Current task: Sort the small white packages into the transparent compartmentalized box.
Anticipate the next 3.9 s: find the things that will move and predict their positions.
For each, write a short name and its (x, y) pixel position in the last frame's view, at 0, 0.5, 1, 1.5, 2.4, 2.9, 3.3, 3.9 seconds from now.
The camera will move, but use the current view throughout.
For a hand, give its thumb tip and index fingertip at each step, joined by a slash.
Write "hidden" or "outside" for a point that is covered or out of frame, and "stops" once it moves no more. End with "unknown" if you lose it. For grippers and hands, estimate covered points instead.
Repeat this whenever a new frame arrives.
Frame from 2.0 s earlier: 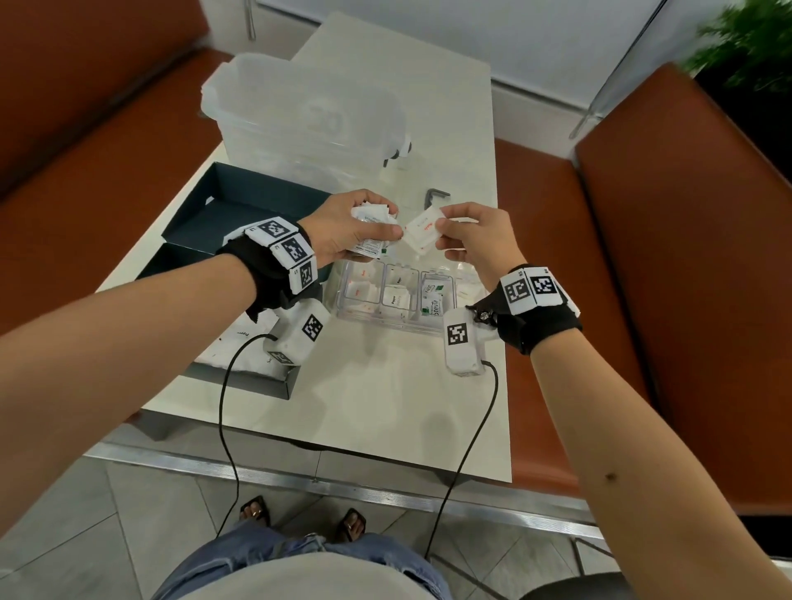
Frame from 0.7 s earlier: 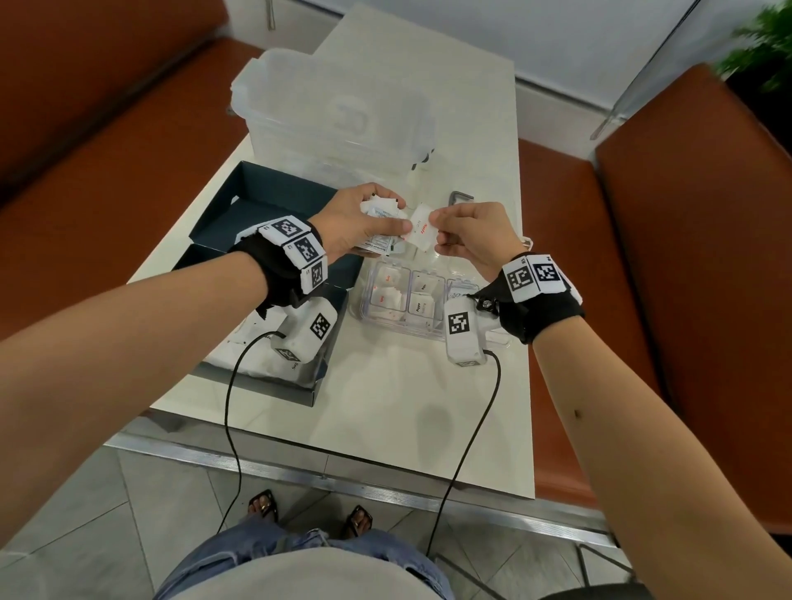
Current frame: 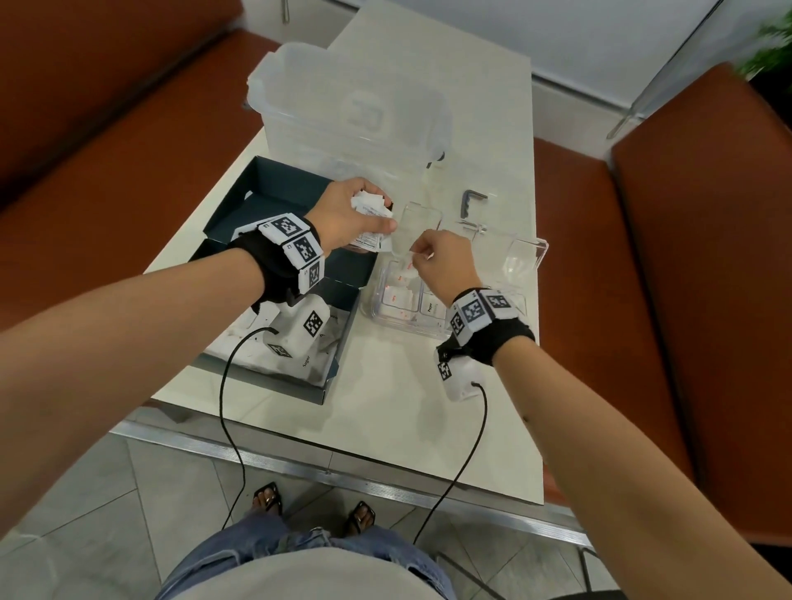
bunch of small white packets: (372, 219) (368, 212) (374, 210) (409, 214) (428, 205) (425, 209) (440, 216) (459, 233)
white packet with red print: (407, 264) (396, 288) (396, 288) hidden hidden hidden hidden hidden
white and green Stevia packet: hidden hidden hidden hidden (458, 190) (472, 195) (486, 209) (494, 257)
left hand: (397, 227)/(388, 204) (395, 218)/(384, 198) (403, 208)/(388, 193) (422, 177)/(420, 191) (453, 201)/(439, 182) (456, 191)/(437, 190) (469, 188)/(455, 201) (494, 239)/(481, 221)
right hand: (420, 253)/(412, 251) (416, 267)/(410, 263) (418, 203)/(416, 208) (412, 215)/(424, 204) (456, 207)/(454, 202) (472, 207)/(475, 199) (502, 210)/(493, 200) (497, 236)/(492, 223)

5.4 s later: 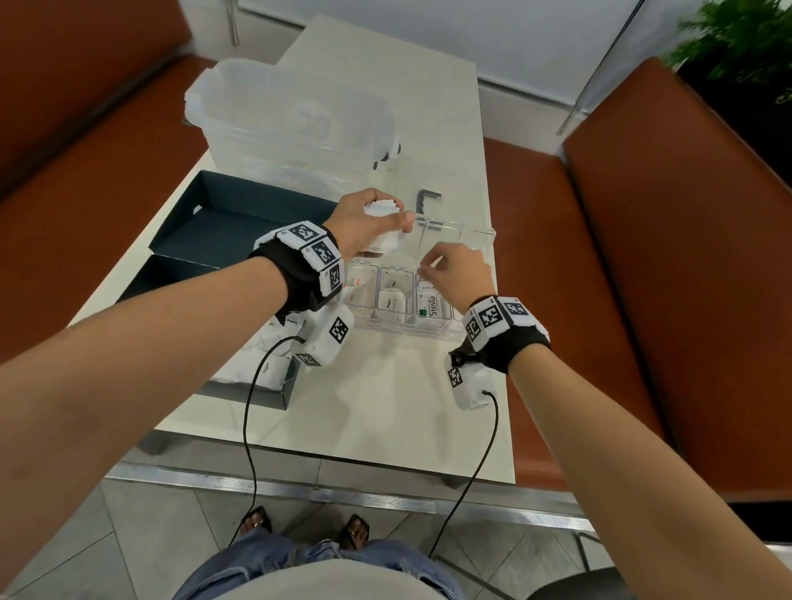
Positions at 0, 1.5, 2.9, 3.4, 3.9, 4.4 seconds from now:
bunch of small white packets: (382, 223) (434, 220) (334, 217) (349, 214) (374, 218) (392, 221)
white packet with small dark lettering: hidden (454, 239) (396, 281) (395, 294) stops
white and green Stevia packet: hidden (437, 204) (341, 205) (357, 203) (378, 210) (410, 212)
left hand: (416, 213)/(402, 209) (455, 229)/(449, 216) (351, 212)/(344, 213) (371, 210)/(363, 212) (402, 227)/(388, 223) (397, 210)/(407, 211)
right hand: (422, 264)/(423, 267) (465, 223)/(466, 225) (409, 262)/(403, 264) (404, 284)/(392, 274) (409, 203)/(402, 200) (425, 217)/(429, 206)

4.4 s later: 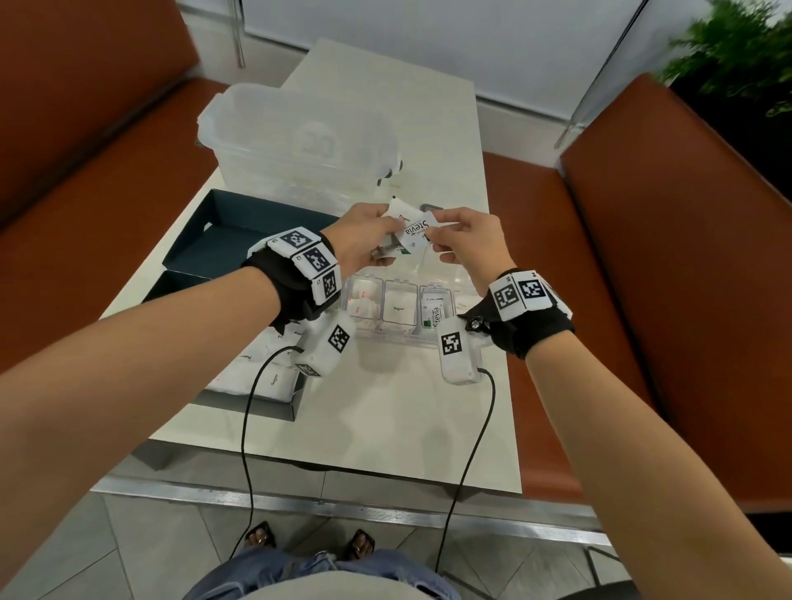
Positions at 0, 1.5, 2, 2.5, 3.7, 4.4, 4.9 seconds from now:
bunch of small white packets: (396, 235) (428, 233) (425, 240) (402, 225) hidden hidden hidden
white and green Stevia packet: (413, 226) (430, 311) stops
white pepper packet: hidden hidden hidden (436, 215) (374, 229) (432, 276) (483, 300)
white and green Stevia packet: hidden hidden hidden hidden hidden (373, 265) (452, 272)
left hand: (401, 225)/(411, 225) (428, 235)/(428, 230) (434, 248)/(431, 238) (403, 216)/(411, 225) (380, 228)/(372, 246) (365, 276)/(385, 252) (449, 280)/(450, 264)
right hand: (429, 231)/(432, 220) (442, 316)/(429, 312) (462, 228)/(456, 218) (446, 219)/(443, 218) (393, 221)/(387, 217) (448, 263)/(438, 260) (498, 286)/(485, 287)

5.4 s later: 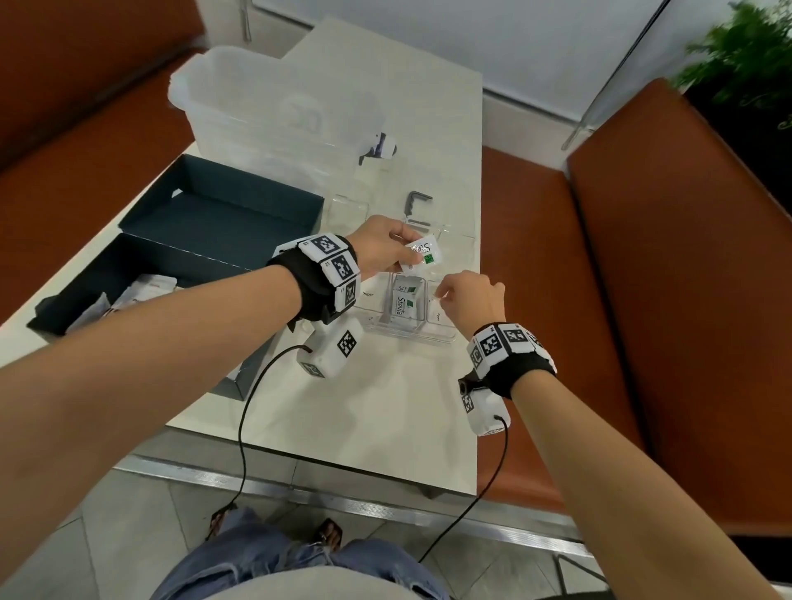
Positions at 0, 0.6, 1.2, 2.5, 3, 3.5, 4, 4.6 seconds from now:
white and green Stevia packet: (423, 252) (428, 253) (426, 252) (410, 287) (400, 296) stops
left hand: (419, 262)/(421, 246) (423, 264)/(424, 248) (425, 256)/(422, 244) (372, 257)/(380, 250) (370, 251)/(378, 244) (352, 242)/(362, 235) (216, 221)/(226, 220) (102, 266)/(111, 242)
right hand: (450, 294)/(436, 293) (447, 301)/(431, 298) (464, 249)/(451, 243) (436, 271)/(416, 269) (401, 303)/(394, 295) (416, 268)/(408, 265) (251, 242)/(245, 241) (119, 324)/(152, 304)

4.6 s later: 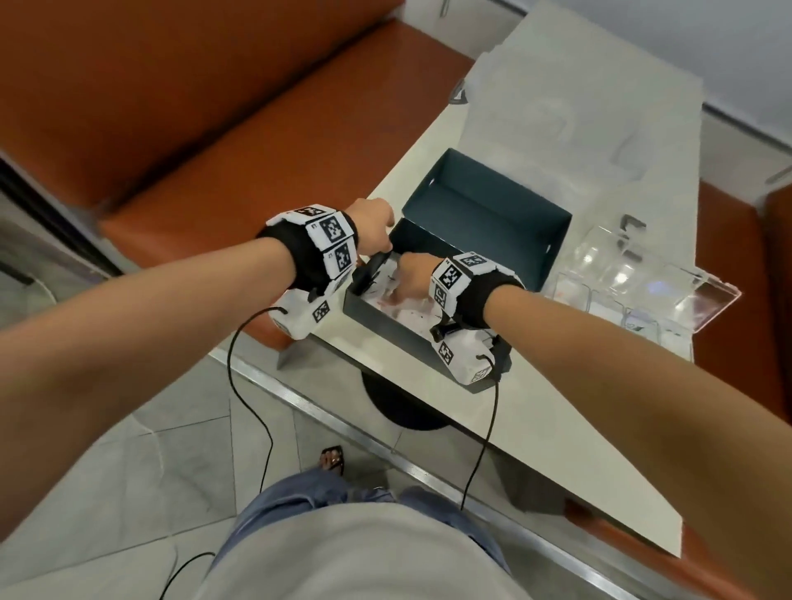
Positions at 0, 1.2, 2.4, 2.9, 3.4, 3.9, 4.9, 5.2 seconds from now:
small handful of white packets: hidden (371, 290) (642, 230) (675, 271) (638, 281) (642, 284) (630, 276) (615, 262)
white and green Stevia packet: hidden hidden (664, 207) (709, 270) (662, 329) (632, 340) stops
white pepper packet: hidden hidden hidden hidden hidden hidden (675, 286) (697, 268)
left hand: (389, 246)/(388, 223) (388, 248)/(387, 237) (664, 230)/(681, 231) (709, 285)/(695, 271) (656, 283)/(660, 282) (665, 278)/(661, 278) (668, 281)/(648, 276) (608, 272)/(622, 259)
right hand: (384, 297)/(400, 283) (378, 306)/(367, 287) (657, 232)/(662, 203) (711, 278)/(717, 272) (678, 315)/(675, 316) (640, 337)/(640, 330) (670, 275)/(662, 276) (689, 280)/(690, 266)

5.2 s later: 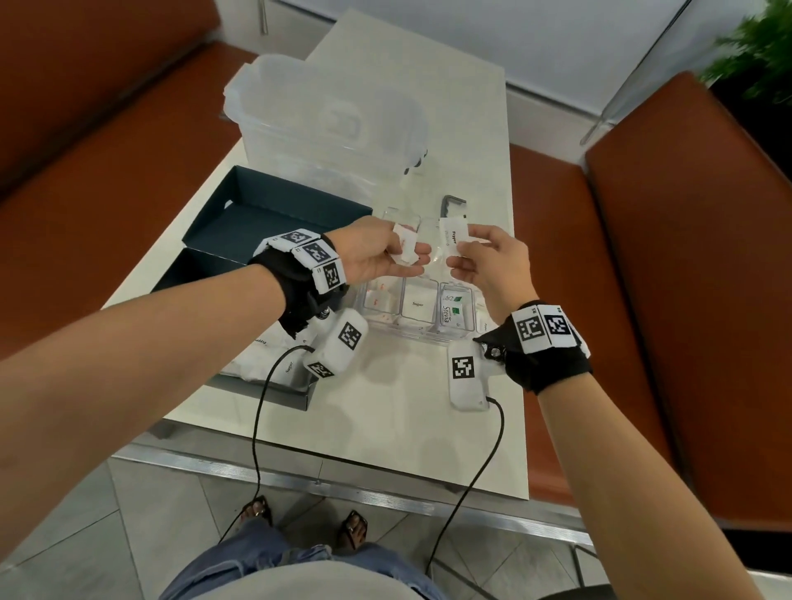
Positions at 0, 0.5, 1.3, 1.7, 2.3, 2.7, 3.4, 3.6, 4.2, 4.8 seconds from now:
small handful of white packets: (405, 244) (407, 232) (442, 250) (449, 257) (445, 268) (455, 264) (390, 239) (375, 234) (358, 231) (391, 237)
white pepper packet: (454, 235) (445, 230) (488, 267) (492, 319) (490, 323) (490, 323) hidden hidden hidden hidden
white packet with red print: hidden hidden hidden hidden hidden (473, 268) (414, 280) (386, 284) (379, 295) (379, 295)
left hand: (398, 255)/(414, 240) (411, 243)/(415, 225) (460, 266)/(455, 260) (467, 273)/(461, 268) (442, 276)/(464, 269) (472, 291)/(477, 259) (402, 240)/(397, 228) (386, 233)/(381, 221) (368, 227)/(362, 219) (384, 237)/(385, 225)
right hand: (464, 246)/(463, 233) (451, 239)/(450, 240) (501, 260)/(498, 253) (494, 309)/(489, 309) (506, 294)/(497, 295) (477, 264)/(478, 262) (427, 269)/(424, 261) (397, 273)/(395, 267) (396, 271)/(394, 270) (431, 220)/(430, 212)

